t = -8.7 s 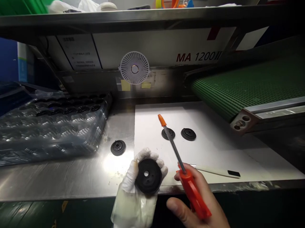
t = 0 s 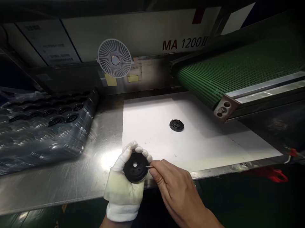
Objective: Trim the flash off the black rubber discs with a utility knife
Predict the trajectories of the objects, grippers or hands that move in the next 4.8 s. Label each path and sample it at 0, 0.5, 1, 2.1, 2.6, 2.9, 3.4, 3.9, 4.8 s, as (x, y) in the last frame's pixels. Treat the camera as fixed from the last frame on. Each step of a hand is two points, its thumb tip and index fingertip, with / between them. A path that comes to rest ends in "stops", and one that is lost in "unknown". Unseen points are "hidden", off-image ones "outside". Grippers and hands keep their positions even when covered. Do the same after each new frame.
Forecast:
white utility knife: (152, 167) (152, 166) (148, 172) (149, 165) (141, 174) (144, 171) (140, 173) (145, 166) (141, 172)
black rubber disc: (136, 167) (138, 164) (139, 163) (134, 164) (133, 163) stops
left hand: (131, 149)/(133, 145) (133, 147)/(133, 142) (134, 148)/(139, 139) (129, 148)/(133, 138) (127, 146)/(125, 139) (127, 148)/(132, 137) (126, 145)/(125, 137) (125, 144)/(128, 140) (126, 145)/(126, 140)
right hand: (154, 169)/(153, 175) (155, 166)/(154, 175) (151, 173)/(152, 186) (151, 168)/(151, 178) (144, 175)/(145, 184) (148, 171)/(148, 182) (144, 174)/(144, 184) (149, 168)/(150, 178) (144, 174)/(144, 184)

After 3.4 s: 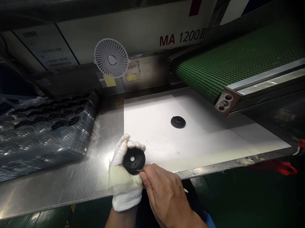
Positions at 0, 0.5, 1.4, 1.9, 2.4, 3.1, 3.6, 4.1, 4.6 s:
white utility knife: (142, 171) (147, 165) (143, 170) (144, 168) (147, 166) (146, 167) (148, 164) (144, 170) (144, 171)
left hand: (127, 144)/(126, 137) (126, 144)/(129, 139) (127, 144)/(127, 139) (128, 142)/(129, 138) (128, 145)/(130, 138) (131, 142)/(133, 139) (130, 145)/(135, 136) (131, 146)/(134, 136) (130, 145)/(132, 137)
right hand: (146, 173)/(147, 182) (151, 166)/(153, 176) (146, 172)/(147, 182) (149, 169)/(148, 178) (150, 167)/(150, 176) (150, 168)/(150, 177) (151, 166)/(150, 175) (148, 170)/(149, 179) (147, 172)/(148, 182)

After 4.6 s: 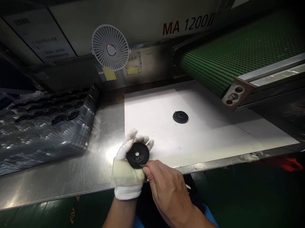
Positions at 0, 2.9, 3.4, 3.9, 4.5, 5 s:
white utility knife: (145, 166) hidden (192, 154) (201, 153) (211, 166) (216, 162)
black rubber disc: (138, 155) (145, 158) (147, 161) (144, 161) (142, 160) (144, 155)
left hand: (131, 141)/(133, 132) (136, 142)/(144, 134) (138, 145)/(148, 134) (137, 152)/(145, 133) (134, 152)/(142, 134) (138, 143)/(146, 137)

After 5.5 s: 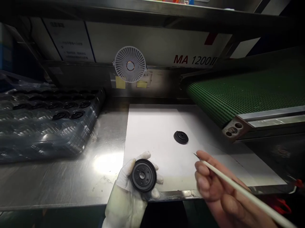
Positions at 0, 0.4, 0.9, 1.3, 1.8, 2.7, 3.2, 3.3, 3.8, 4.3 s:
white utility knife: (234, 185) (207, 199) (202, 198) (200, 196) (199, 195) (196, 191) (194, 191) (196, 192) (198, 184) (201, 192)
black rubber disc: (143, 175) (141, 184) (145, 187) (145, 188) (145, 190) (144, 188) (144, 188) (145, 188) (146, 175) (144, 186)
left hand: (137, 159)/(148, 153) (134, 162)/(149, 165) (140, 168)/(144, 162) (144, 172)/(145, 165) (143, 179)/(144, 166) (143, 174)/(145, 165) (136, 168)/(144, 166) (136, 167)/(143, 164) (134, 162)/(144, 155) (134, 164)/(145, 160)
right hand: (219, 186)/(203, 159) (170, 188)/(170, 188) (163, 183)/(163, 187) (161, 182)/(162, 186) (160, 182)/(162, 189) (159, 181)/(161, 188) (159, 181)/(161, 189) (160, 181)/(162, 188) (172, 178)/(172, 181) (167, 183)/(167, 187)

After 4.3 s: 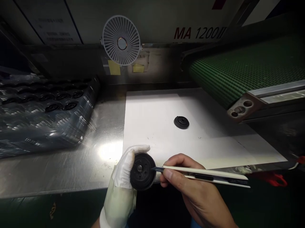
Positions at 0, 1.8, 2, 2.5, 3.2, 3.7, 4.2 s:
white utility knife: (203, 175) (193, 168) (201, 167) (197, 177) (199, 179) (197, 183) (193, 166)
black rubber disc: (142, 172) hidden (139, 166) (145, 173) (145, 172) (149, 173) (150, 179)
right hand: (166, 168)/(166, 171) (167, 165)/(167, 168) (177, 163)/(176, 161) (171, 168)/(168, 167) (174, 171)/(171, 170) (175, 177)/(170, 176) (174, 171)/(171, 172)

